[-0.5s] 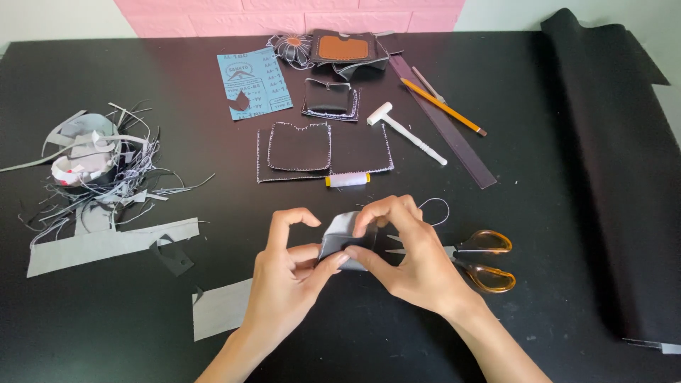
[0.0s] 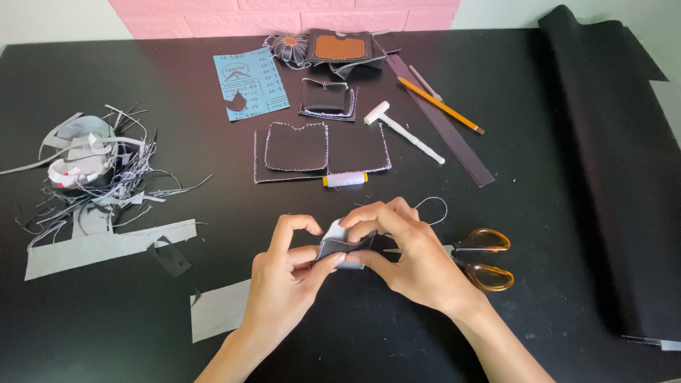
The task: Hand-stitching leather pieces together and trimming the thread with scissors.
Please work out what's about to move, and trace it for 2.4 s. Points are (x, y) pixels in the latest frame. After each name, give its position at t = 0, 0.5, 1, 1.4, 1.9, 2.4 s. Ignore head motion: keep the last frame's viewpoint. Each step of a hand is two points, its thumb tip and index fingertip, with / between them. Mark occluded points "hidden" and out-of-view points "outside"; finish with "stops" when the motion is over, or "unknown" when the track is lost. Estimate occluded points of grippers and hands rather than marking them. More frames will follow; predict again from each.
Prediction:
small black leather piece with gray backing: (343, 245) (340, 242) (340, 231) (339, 231) (352, 246) (350, 239)
left hand: (339, 254)/(315, 240) (339, 253)/(315, 242) (334, 249)/(338, 245) (329, 247)/(331, 244) (339, 254)/(335, 253) (342, 258)/(337, 273)
right hand: (349, 260)/(342, 230) (351, 256)/(348, 231) (353, 252)/(358, 231) (353, 247)/(356, 248) (364, 238)/(361, 210) (371, 224)/(370, 202)

